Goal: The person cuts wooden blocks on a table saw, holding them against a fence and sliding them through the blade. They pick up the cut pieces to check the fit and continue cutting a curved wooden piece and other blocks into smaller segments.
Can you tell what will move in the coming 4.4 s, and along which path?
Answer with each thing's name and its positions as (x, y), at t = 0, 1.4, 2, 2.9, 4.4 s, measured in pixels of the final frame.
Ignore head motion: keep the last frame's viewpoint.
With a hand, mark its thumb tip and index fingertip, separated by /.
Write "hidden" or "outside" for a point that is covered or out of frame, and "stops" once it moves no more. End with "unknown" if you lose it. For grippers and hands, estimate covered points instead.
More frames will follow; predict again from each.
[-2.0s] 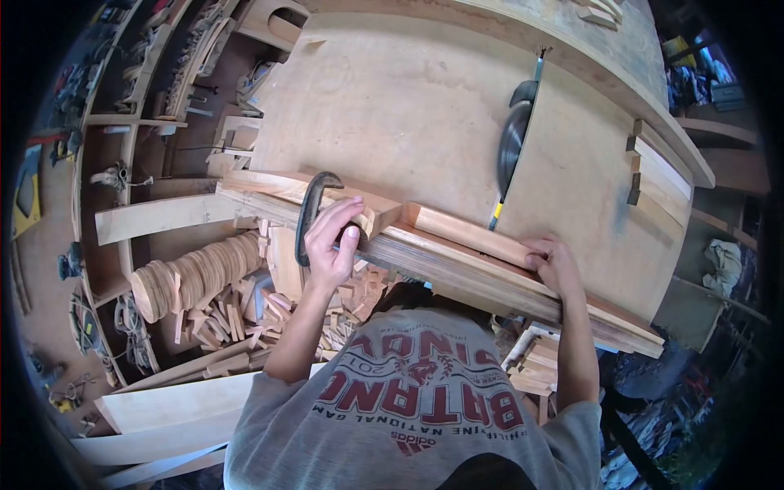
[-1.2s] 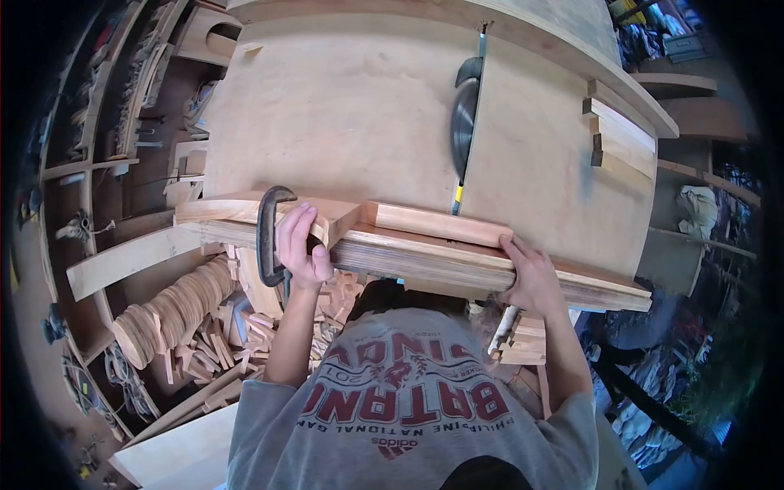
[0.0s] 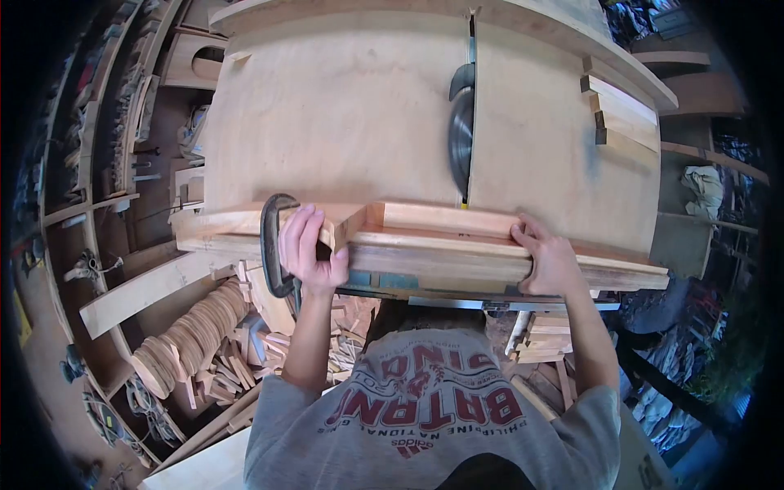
plywood crosscut sled: (429, 132) (434, 128) (438, 155) stops
curved wooden stop block: (312, 220) (286, 224) (328, 260) stops
metal C-clamp: (270, 243) (280, 288) (301, 334) stops
pinkish wooden block: (447, 220) (458, 202) (484, 237) (440, 238) (432, 250)
short mitered wooden block: hidden hidden (418, 242) (352, 142) (352, 142)
left hand: (344, 242)/(318, 207) (305, 187)/(317, 191) (393, 245)/(395, 225) (350, 176)/(346, 163) (398, 309)/(390, 242)
right hand: (527, 279)/(518, 228) (530, 257)/(524, 216) (521, 256)/(524, 231) (487, 242)/(482, 234) (470, 314)/(456, 253)

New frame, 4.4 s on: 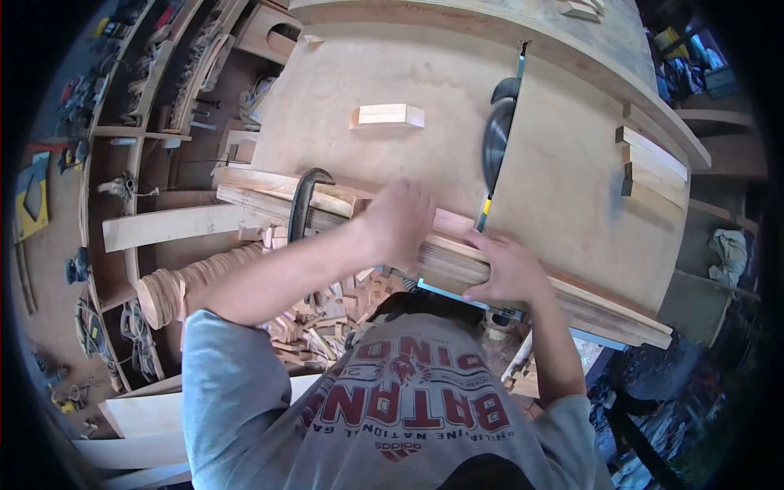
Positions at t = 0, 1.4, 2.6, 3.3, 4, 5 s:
plywood crosscut sled: (466, 149) (483, 140) (508, 114) (481, 154) (473, 144) (473, 144)
curved wooden stop block: (325, 196) (347, 177) (366, 139) (325, 216) (332, 193) (332, 193)
metal C-clamp: (300, 208) (338, 199) (351, 168) (297, 250) (300, 215) (300, 215)
pinkish wooden block: (447, 223) (452, 204) (463, 164) (439, 224) (429, 218) (451, 221)
left hand: (403, 267)/(411, 206) (400, 237)/(423, 194) (420, 196)/(439, 162) (395, 238)/(429, 197) (392, 258)/(402, 255) (451, 218)/(452, 203)
right hand: (469, 294)/(469, 235) (541, 277)/(565, 259) (550, 245)/(577, 225) (530, 302)/(557, 283) (503, 234)/(497, 228) (488, 223)/(488, 215)

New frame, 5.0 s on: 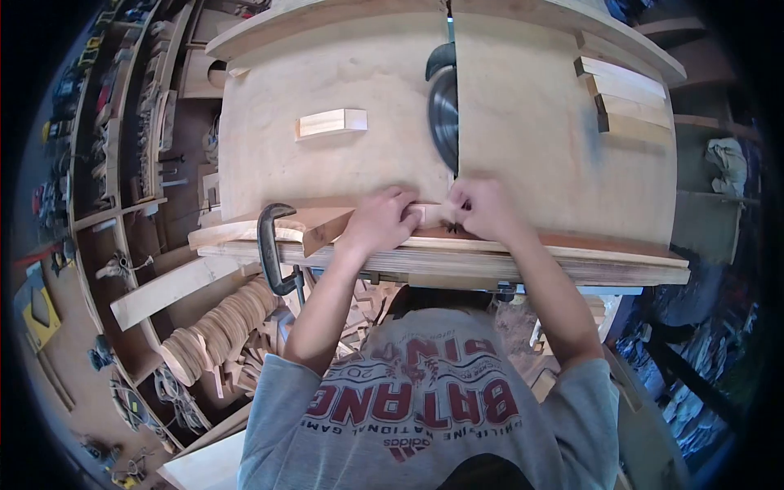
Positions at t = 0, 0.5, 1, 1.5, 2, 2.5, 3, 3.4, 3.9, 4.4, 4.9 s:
pinkish wooden block: (419, 214) (408, 211) (383, 162) (370, 190) (414, 247) hidden hidden hidden hidden hidden hidden
short mitered wooden block: (331, 124) (312, 126) (373, 62) (449, 158) (457, 203) hidden hidden hidden hidden hidden hidden
yellowish wooden block: (637, 131) (637, 131) (637, 131) (637, 131) (637, 131) (637, 131) (637, 131) (637, 131) (653, 133) (651, 141) (599, 185)
left hand: (414, 213)/(414, 195) (416, 219)/(414, 196) (388, 188)/(369, 166) (396, 218)/(374, 186) (402, 226)/(412, 195) (385, 232)/(371, 207) (396, 237)/(387, 219) (407, 232)/(404, 222) (418, 229)/(415, 225) (423, 233)/(421, 228) (417, 232)/(413, 225)
right hand: (457, 206)/(455, 197) (297, 138)/(292, 126) (359, 115)/(365, 67) (429, 273)/(451, 229) (440, 256)/(430, 212) unknown

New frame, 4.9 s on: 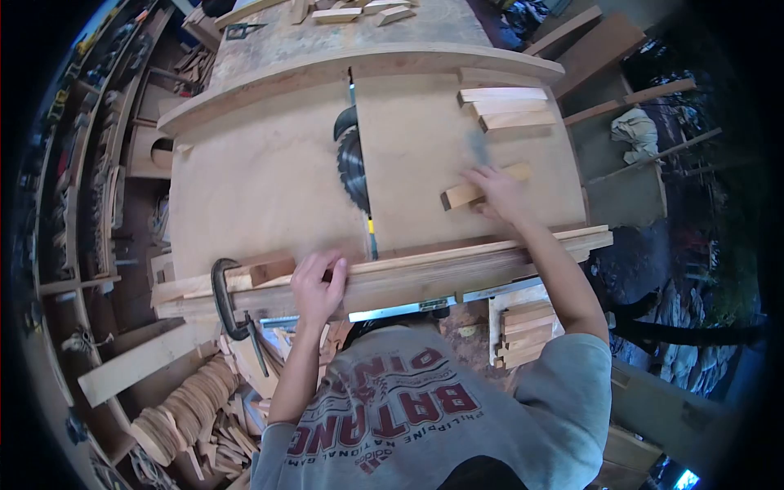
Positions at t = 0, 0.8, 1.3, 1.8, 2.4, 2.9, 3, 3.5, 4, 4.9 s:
yellowish wooden block: (485, 187) (410, 224) (381, 227) (371, 236) (372, 235) (375, 234) (375, 235) (366, 237) (366, 241) (366, 248)
left hand: (341, 257)/(337, 253) (342, 208)/(348, 190) (315, 247)/(314, 226) (315, 297)/(316, 288) (318, 299)/(318, 289) unknown
right hand: (480, 201)/(466, 172) (425, 197)/(425, 216) (409, 221)/(403, 212) (410, 239)/(400, 229) (409, 236)/(399, 228) (409, 232)/(403, 227) (409, 232)/(403, 227) (420, 245)/(411, 215) (444, 276)/(406, 235) (444, 280)/(406, 241)

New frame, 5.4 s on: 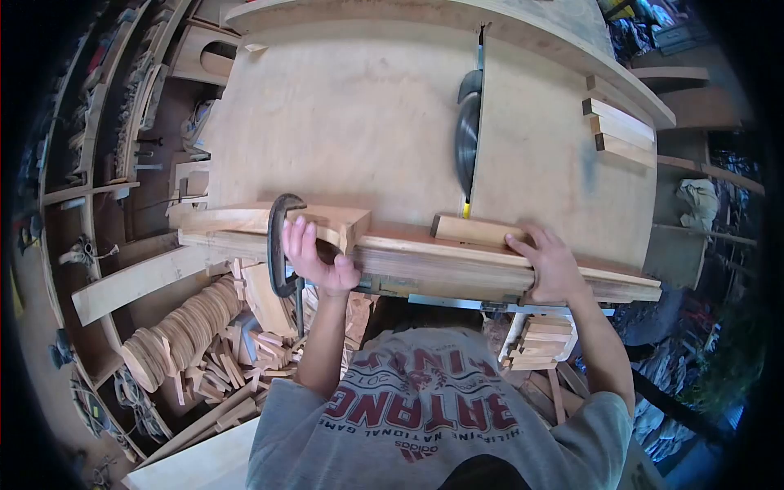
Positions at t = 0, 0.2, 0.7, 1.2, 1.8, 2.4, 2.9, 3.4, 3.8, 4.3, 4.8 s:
plywood crosscut sled: (435, 137) (438, 112) (443, 83) (446, 53) (439, 154) stops
curved wooden stop block: (315, 222) (319, 189) (316, 133) (317, 91) (320, 237) stops
metal C-clamp: (276, 245) (277, 210) (286, 155) (290, 128) (283, 265) stops
yellowish wooden block: (483, 233) (488, 202) (493, 156) (498, 124) (492, 249) (511, 249) (463, 241) (447, 242) (435, 241) stops
small wooden wedge offcut: hidden hidden hidden hidden hidden (431, 231) (227, 117) hidden hidden hidden hidden
left hand: (343, 254)/(306, 222) (355, 201)/(323, 169) (372, 135)/(337, 104) (391, 97)/(350, 77) (417, 208)/(407, 205) (407, 220)/(396, 215) (321, 181)/(307, 184) (317, 253)/(319, 239) (320, 265)/(323, 251) (341, 280)/(323, 248) (348, 278)/(320, 237)
right hand: (532, 287)/(510, 237) (539, 259)/(515, 207) (549, 217)/(522, 165) (551, 184)/(523, 136) (520, 303)/(514, 246) (548, 264)/(547, 245) (519, 251)/(515, 246) (508, 245)/(498, 234) (498, 242)/(486, 232) (499, 267)/(504, 226) (500, 303)/(493, 245)

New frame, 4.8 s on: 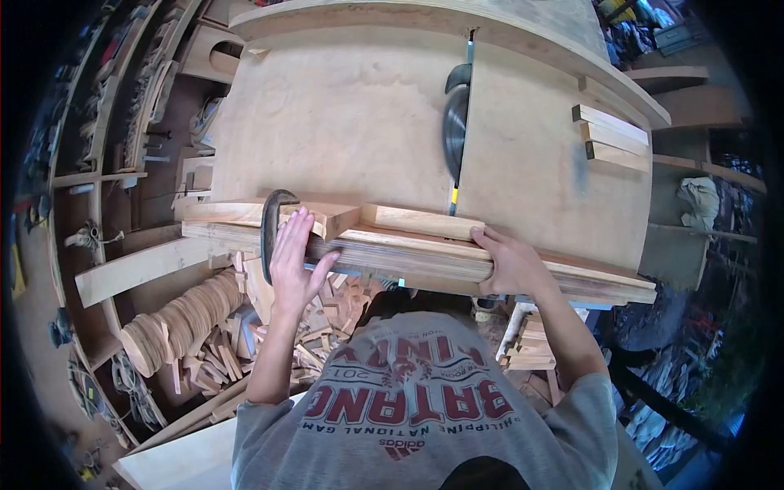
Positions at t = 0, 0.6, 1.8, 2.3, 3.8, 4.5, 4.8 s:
plywood crosscut sled: (431, 141) (431, 141) (433, 145) (436, 117) (440, 112) (434, 127) (437, 128)
curved wooden stop block: (312, 216) (312, 216) (294, 217) (300, 183) (296, 183) (296, 195) (296, 195)
metal C-clamp: (268, 233) (268, 233) (270, 251) (273, 212) (271, 214) (270, 225) (270, 225)
yellowish wooden block: (424, 223) (423, 224) (424, 224) (431, 195) (412, 189) (407, 203) (408, 203)
left hand: (334, 253)/(308, 211) (364, 263)/(308, 209) (375, 266)/(382, 217) (378, 238)/(386, 187) (380, 232)/(388, 187) (377, 251)/(389, 199) (379, 253)/(388, 200)
right hand: (486, 284)/(479, 227) (487, 284)/(477, 227) (532, 282)/(551, 258) (540, 255)/(557, 230) (538, 256)/(558, 232) (355, 285)/(357, 280) (354, 316)/(351, 311)

